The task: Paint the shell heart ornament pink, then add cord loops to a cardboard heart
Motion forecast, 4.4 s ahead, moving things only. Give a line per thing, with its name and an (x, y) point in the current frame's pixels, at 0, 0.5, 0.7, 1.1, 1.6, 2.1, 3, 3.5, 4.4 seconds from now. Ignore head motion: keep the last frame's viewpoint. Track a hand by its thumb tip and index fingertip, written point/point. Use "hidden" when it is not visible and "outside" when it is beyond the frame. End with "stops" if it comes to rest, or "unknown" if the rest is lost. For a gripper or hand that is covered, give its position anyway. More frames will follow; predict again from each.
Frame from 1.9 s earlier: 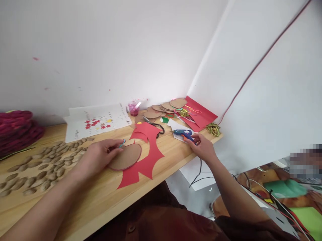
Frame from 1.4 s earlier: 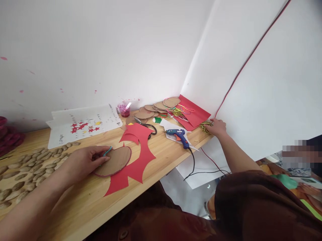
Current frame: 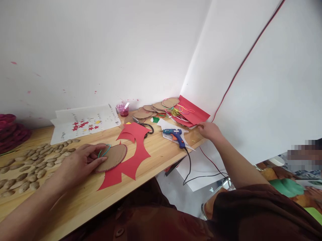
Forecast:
yellow-green cord: (204, 127) (202, 130) (202, 130) (202, 130) (202, 130) (202, 130) (204, 127) (188, 142) (168, 121)
left hand: (106, 156)/(105, 148) (106, 156)/(105, 149) (107, 155)/(106, 149) (107, 155)/(106, 149) (107, 154)/(106, 149) (107, 155)/(107, 149) (144, 137)/(146, 140) (184, 125)/(189, 142) (144, 115)/(147, 121)
right hand: (199, 128)/(196, 126) (192, 119)/(192, 122) (192, 116)/(191, 115) (190, 116)/(190, 120) (189, 122)/(190, 122) (189, 116)/(187, 116) (199, 114)/(201, 117) (193, 127)/(192, 129) (189, 122)/(184, 125)

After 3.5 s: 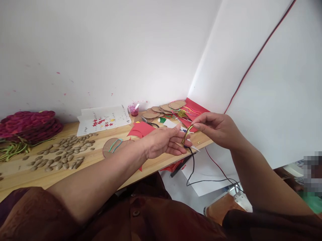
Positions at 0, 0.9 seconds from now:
yellow-green cord: (187, 135) (171, 118)
left hand: (186, 123)/(190, 139) (152, 113)/(154, 117)
right hand: (194, 124)/(194, 127) (193, 122)/(188, 124)

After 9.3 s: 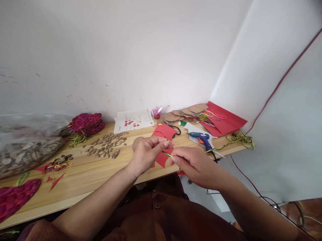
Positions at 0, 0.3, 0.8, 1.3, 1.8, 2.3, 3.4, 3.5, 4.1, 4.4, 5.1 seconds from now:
yellow-green cord: (168, 154) (172, 158) (169, 160) (170, 153) (171, 156) (168, 157) (160, 158) (163, 158) (167, 160) (169, 161) (168, 170)
black scissors: (173, 127) (173, 127) (173, 127) (173, 127) (171, 126) (170, 126) (186, 164) (191, 175) (191, 179) (190, 181) (190, 176)
left hand: (173, 143)/(172, 146) (178, 155)/(176, 160) (174, 155)/(173, 159) (170, 159)/(169, 158) (165, 157)/(164, 157) (163, 158)/(162, 158) (163, 156)/(161, 155) (164, 157)/(162, 156) (168, 161)/(166, 161) (170, 163)/(168, 162) (169, 153)/(172, 165)
right hand: (174, 157)/(180, 168) (177, 149)/(182, 158) (171, 146)/(178, 155) (171, 139)/(172, 144) (171, 131)/(173, 128) (169, 130)/(174, 132) (182, 175)/(192, 169) (186, 186)/(198, 177) (184, 186)/(200, 179) (183, 186)/(199, 180) (182, 184)/(191, 184)

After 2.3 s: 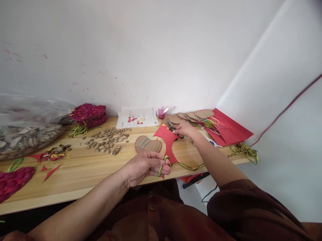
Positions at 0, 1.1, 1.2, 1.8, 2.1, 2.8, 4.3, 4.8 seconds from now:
yellow-green cord: (174, 163) (165, 162) (168, 162) (172, 165) (173, 166) (172, 176) (168, 170) (171, 161)
black scissors: (175, 129) (194, 174) (200, 186) (198, 190) (197, 192) (197, 187) (192, 175) (194, 164)
left hand: (169, 163)/(167, 162) (168, 160)/(165, 159) (170, 161)/(167, 160) (173, 167)/(171, 166) (175, 169)/(172, 168) (174, 157)/(175, 170) (179, 161)/(173, 164) (185, 149)/(178, 154)
right hand: (173, 133)/(177, 135) (188, 184)/(198, 179) (191, 196)/(203, 188) (188, 196)/(204, 190) (187, 196)/(204, 190) (186, 194)/(194, 193) (186, 176)/(186, 188) (191, 164)/(188, 177)

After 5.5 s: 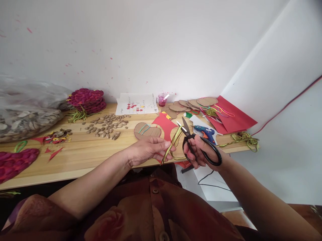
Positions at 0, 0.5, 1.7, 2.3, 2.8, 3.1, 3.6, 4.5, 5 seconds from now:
yellow-green cord: (174, 141) (167, 139) (166, 142) (170, 136) (161, 145) (167, 145) (165, 149) (164, 151) (165, 153)
black scissors: (195, 141) (191, 155) (178, 129) (178, 129) (178, 129) (178, 129) (178, 129) (189, 130) (192, 168)
left hand: (174, 144)/(174, 151) (168, 134)/(165, 138) (172, 148)/(167, 149) (169, 144)/(167, 147) (161, 126)/(161, 130) (170, 146)/(169, 150) (171, 147)/(168, 149) (164, 142)/(162, 144) (167, 147)/(164, 148)
right hand: (195, 135)/(185, 152) (183, 157)/(193, 159) (170, 135)/(171, 140) (175, 127)/(177, 135) (163, 149)/(163, 158) (171, 139)/(173, 149) (170, 137)/(175, 145) (187, 135)/(183, 135) (190, 182)/(192, 178)

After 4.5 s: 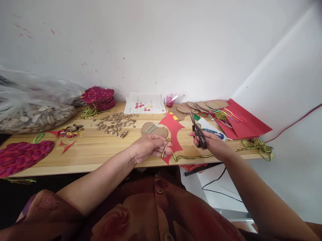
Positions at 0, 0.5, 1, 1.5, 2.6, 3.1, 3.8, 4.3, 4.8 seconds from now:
black scissors: (198, 133) (203, 173) (198, 176) (198, 174) (196, 173) (195, 172) (195, 167) stops
left hand: (172, 144)/(170, 146) (175, 149)/(171, 149) (176, 151)/(172, 151) (178, 152)/(173, 151) (178, 156)/(174, 146) (179, 153)/(175, 146) (179, 151)/(173, 153) (177, 150)/(173, 153) (177, 149)/(171, 151)
right hand: (195, 138)/(190, 137) (198, 187)/(199, 182) (188, 183)/(192, 182) (190, 178)/(196, 183) (183, 176)/(192, 178) (183, 173)/(191, 176) (184, 168)/(191, 174) (184, 170)/(187, 175) (186, 165)/(186, 174)

